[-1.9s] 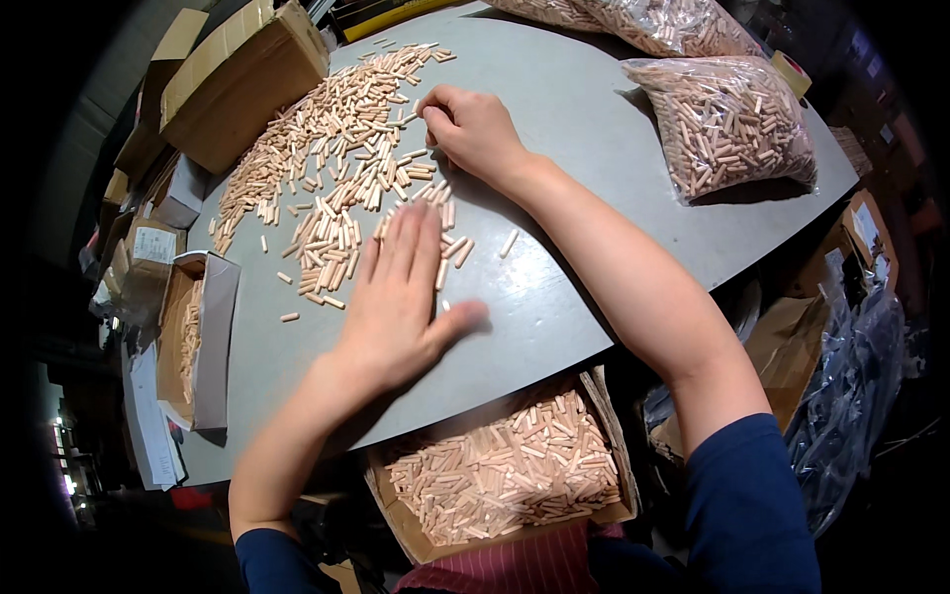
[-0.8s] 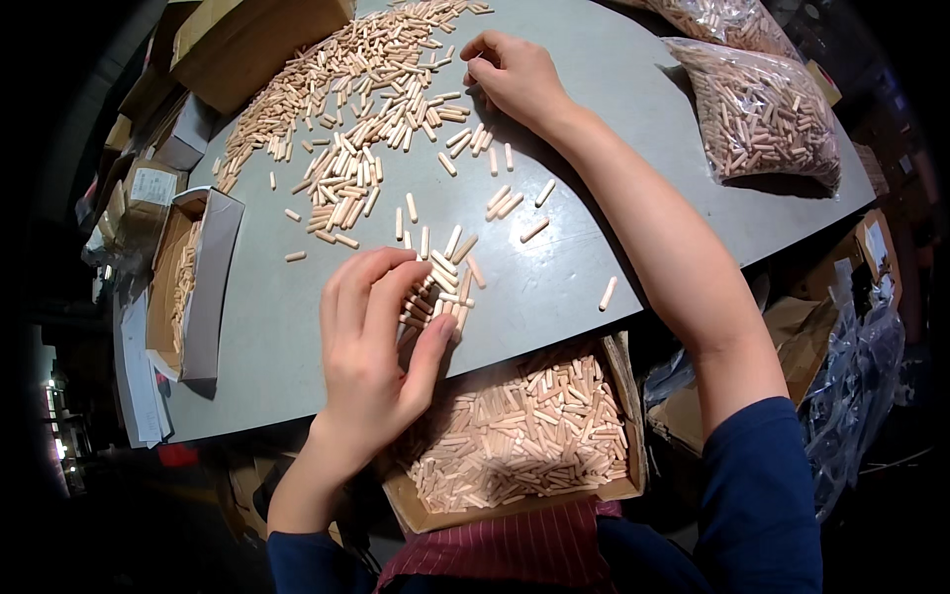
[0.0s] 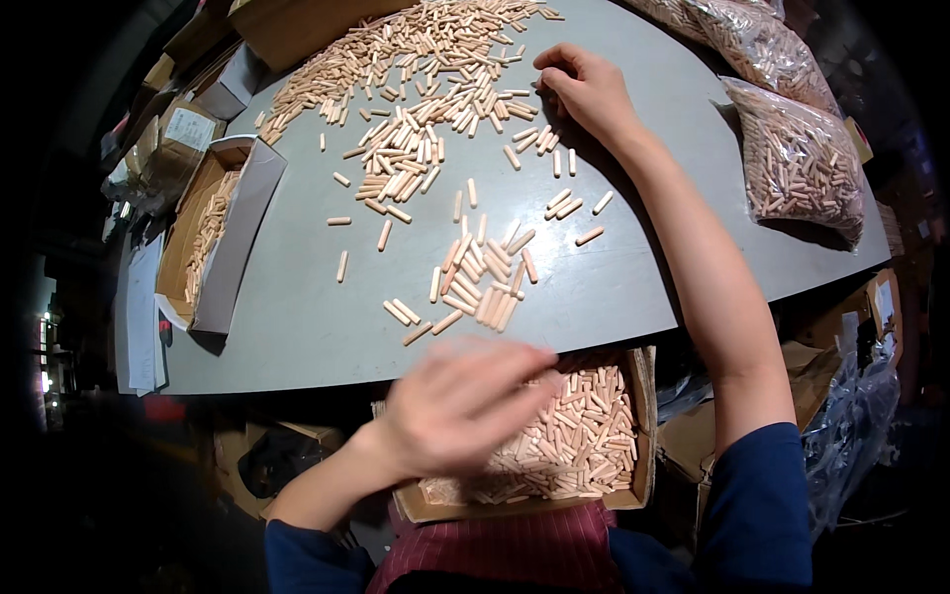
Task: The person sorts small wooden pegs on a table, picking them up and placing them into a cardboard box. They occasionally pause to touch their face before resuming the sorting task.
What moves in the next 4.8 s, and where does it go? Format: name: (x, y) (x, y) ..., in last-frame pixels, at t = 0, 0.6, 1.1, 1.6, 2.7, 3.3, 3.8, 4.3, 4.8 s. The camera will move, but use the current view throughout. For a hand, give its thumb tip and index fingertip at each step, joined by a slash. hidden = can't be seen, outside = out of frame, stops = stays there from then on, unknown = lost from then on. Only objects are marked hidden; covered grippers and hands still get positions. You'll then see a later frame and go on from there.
bunch of wooden pegs: (478, 279) (478, 279) (478, 279) (478, 279) (485, 267) (495, 256) (495, 302) (481, 310) (481, 310)
left hand: (512, 395)/(539, 372) (414, 360)/(417, 281) (401, 341)/(411, 297) (404, 359)/(430, 332) (503, 393)/(504, 318) (490, 332)/(483, 235) (494, 425)/(490, 296) (320, 294)/(395, 233) (434, 237)/(475, 208)

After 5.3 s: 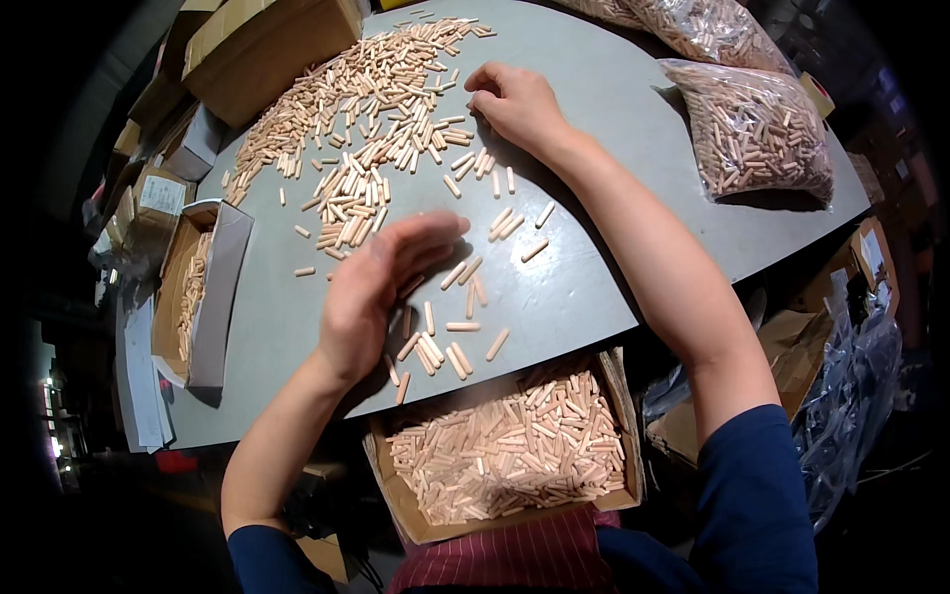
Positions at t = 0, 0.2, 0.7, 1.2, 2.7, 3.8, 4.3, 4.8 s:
bunch of wooden pegs: (448, 324) (467, 329) hidden hidden hidden hidden hidden hidden
bunch of wooden pegs: (349, 203) (349, 203) (349, 203) (349, 203) (440, 291) (429, 297) stops
left hand: (382, 236)/(455, 224) (485, 346)/(498, 270) (453, 368)/(481, 331) (484, 259)/(483, 249) (471, 368)/(447, 262) (331, 295)/(326, 229) (319, 314)/(322, 268) (347, 335)/(380, 275)

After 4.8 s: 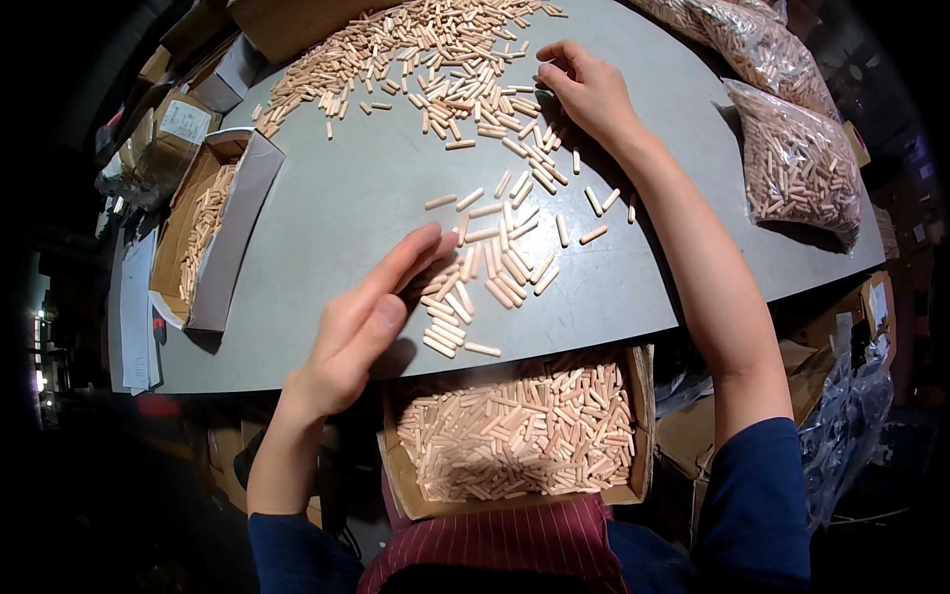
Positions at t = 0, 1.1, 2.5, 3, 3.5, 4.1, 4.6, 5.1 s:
bunch of wooden pegs: (478, 267) (507, 249) (507, 249) (507, 249) (523, 295) (521, 314) hidden hidden
left hand: (391, 289)/(428, 231) (458, 352)/(463, 341) (481, 437)/(484, 343) (474, 308)/(433, 191) (509, 376)/(528, 256) (501, 292)/(517, 220) (579, 408)/(620, 344) (622, 287)/(639, 208)
right hand: (543, 67)/(541, 56) (535, 76)/(533, 59) (543, 74)/(539, 63) (547, 68)/(545, 53) (540, 65)/(535, 63) (539, 59)/(535, 56) (540, 61)/(531, 62) (623, 41)/(609, 40)

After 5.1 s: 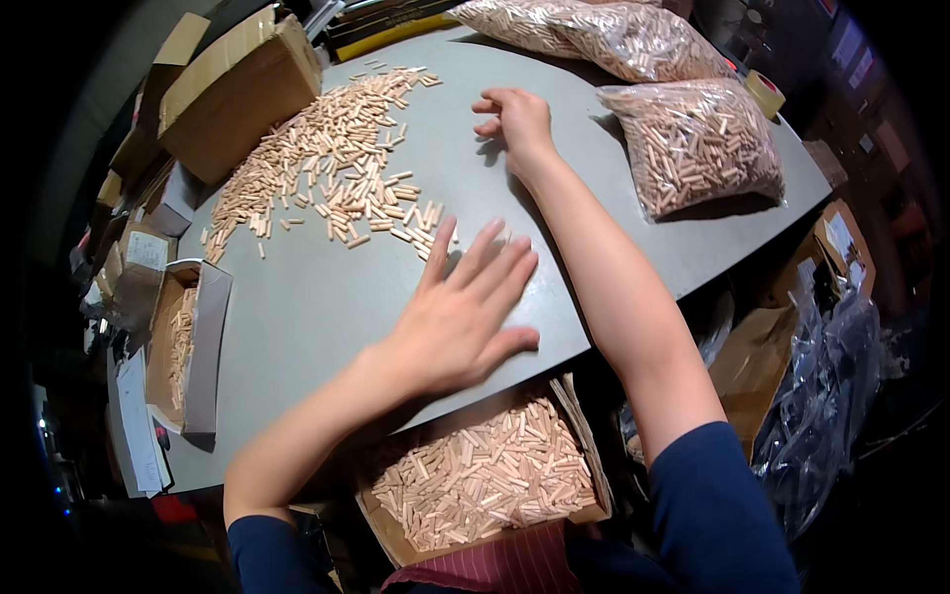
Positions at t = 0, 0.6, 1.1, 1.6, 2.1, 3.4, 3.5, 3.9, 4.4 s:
bunch of wooden pegs: (371, 205) (353, 220) (376, 326) (364, 333) (350, 341) stops
small wooden peg: hidden hidden hidden hidden hidden hidden (371, 292) (333, 310) (318, 299)
left hand: (526, 329)/(525, 252) (398, 246)/(384, 194) (397, 365)/(366, 277) unknown
right hand: (489, 92)/(479, 94) (439, 122)/(434, 129) (395, 166)/(394, 171) (380, 187)/(382, 179) (424, 263)/(413, 256) (401, 294)/(405, 281) (385, 296)/(391, 284) (327, 306)/(336, 320) (320, 304)/(325, 312)

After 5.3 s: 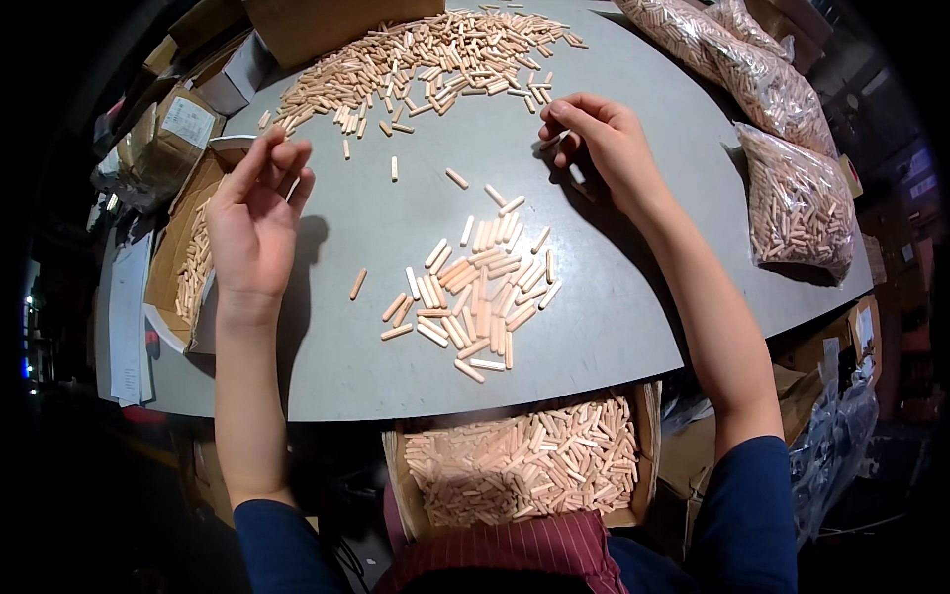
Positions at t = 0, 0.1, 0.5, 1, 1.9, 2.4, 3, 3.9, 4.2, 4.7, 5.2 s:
bunch of wooden pegs: (478, 291) (478, 291) (478, 291) (491, 281) (504, 304) (510, 281) (523, 245) (532, 327) (523, 334) (532, 327) (510, 330)
left hand: (254, 152)/(275, 138) (286, 147)/(310, 136) (391, 306)/(369, 235) (490, 423)/(462, 298) (317, 325)/(367, 273) (541, 436)/(566, 324) (488, 378)/(483, 246) (501, 397)/(507, 269) (394, 328)/(400, 250) (517, 432)/(504, 303) (491, 405)/(449, 273)

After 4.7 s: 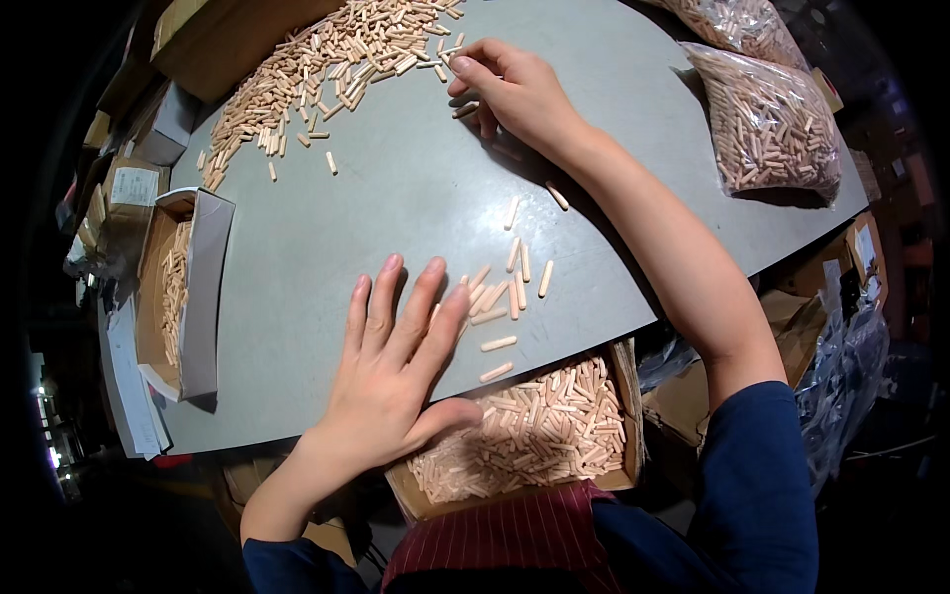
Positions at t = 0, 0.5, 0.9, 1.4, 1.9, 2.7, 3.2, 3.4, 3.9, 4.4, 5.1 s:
bunch of wooden pegs: (475, 307) (454, 313) (492, 291) (522, 296) hidden hidden hidden hidden hidden hidden hidden
bunch of wooden pegs: hidden hidden hidden hidden (298, 91) (298, 91) (298, 91) (298, 91) (298, 91) (293, 114) (371, 144)
left hand: (483, 413)/(443, 287) (450, 392)/(381, 270) (512, 353)/(471, 206) (558, 320)/(591, 231) (457, 259)/(466, 196) (306, 84)/(301, 70) (372, 84)/(350, 84) (360, 100)/(346, 96) (172, 189)/(157, 201) (297, 99)/(288, 79) (358, 179)/(369, 139)
right hand: (454, 63)/(450, 70) (455, 59)/(454, 66) (543, 8)/(526, 17) (511, 26)/(490, 45) (519, 32)/(502, 50) (483, 42)/(474, 67) (476, 63)/(468, 78) (477, 63)/(473, 73) (480, 74)/(466, 72) (484, 62)/(477, 56) (454, 84)/(450, 87)

